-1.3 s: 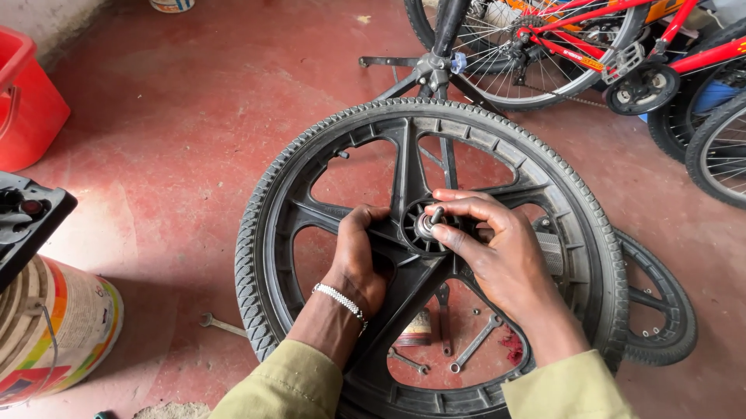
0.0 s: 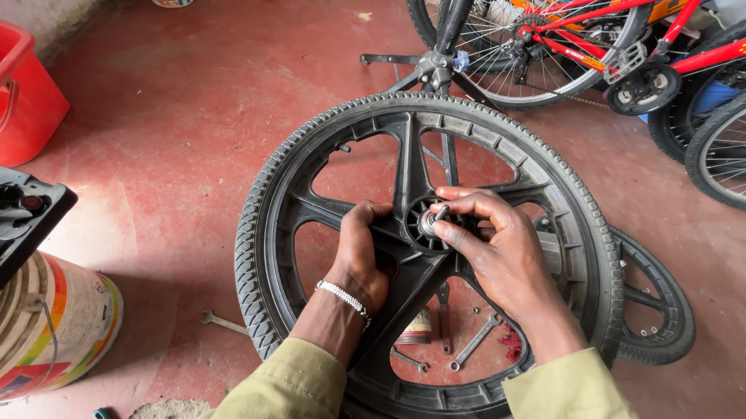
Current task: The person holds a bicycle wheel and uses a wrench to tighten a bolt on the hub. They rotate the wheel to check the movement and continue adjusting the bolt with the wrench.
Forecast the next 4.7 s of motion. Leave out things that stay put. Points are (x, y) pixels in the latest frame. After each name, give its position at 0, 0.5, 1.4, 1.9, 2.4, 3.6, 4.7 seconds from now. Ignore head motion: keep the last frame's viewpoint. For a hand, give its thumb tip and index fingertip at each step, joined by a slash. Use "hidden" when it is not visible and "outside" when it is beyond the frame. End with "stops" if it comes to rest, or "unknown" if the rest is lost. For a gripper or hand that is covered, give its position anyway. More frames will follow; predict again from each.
large black five-spoke bicycle wheel: (429, 249) (431, 249) (431, 248) (430, 250) (429, 249) (415, 244) (414, 242)
right hand: (425, 228)/(435, 218) (426, 227)/(440, 218) (429, 227)/(440, 220) (436, 230)/(445, 221) (429, 228)/(432, 214) (448, 230)/(455, 221) (443, 230)/(445, 207)

